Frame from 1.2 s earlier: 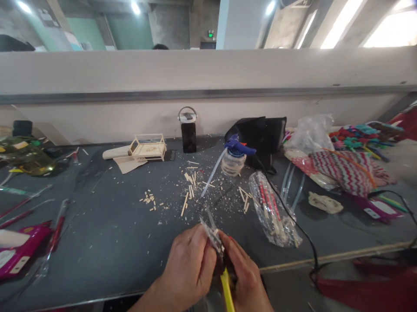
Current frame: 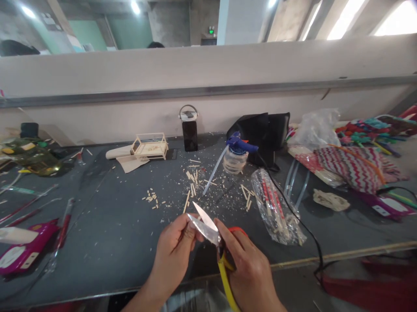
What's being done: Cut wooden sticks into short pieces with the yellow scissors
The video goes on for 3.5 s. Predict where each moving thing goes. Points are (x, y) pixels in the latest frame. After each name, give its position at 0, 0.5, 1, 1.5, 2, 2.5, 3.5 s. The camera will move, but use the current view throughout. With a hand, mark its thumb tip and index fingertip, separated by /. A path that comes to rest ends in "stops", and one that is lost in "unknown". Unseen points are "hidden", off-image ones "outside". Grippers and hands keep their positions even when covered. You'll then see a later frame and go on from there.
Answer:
yellow-handled scissors: (220, 251) (219, 253) (219, 255) (237, 245) (219, 252) (217, 255) (228, 240)
left hand: (198, 221)/(203, 234) (200, 226)/(205, 238) (204, 228)/(210, 240) (197, 224)/(203, 230) (199, 227)/(202, 232) (202, 233)/(206, 239) (196, 225)/(200, 229)
right hand: (235, 255)/(215, 222) (230, 251)/(212, 223) (229, 255)/(211, 227) (231, 242)/(226, 222) (227, 251)/(214, 225) (224, 252)/(212, 223) (226, 240)/(217, 219)

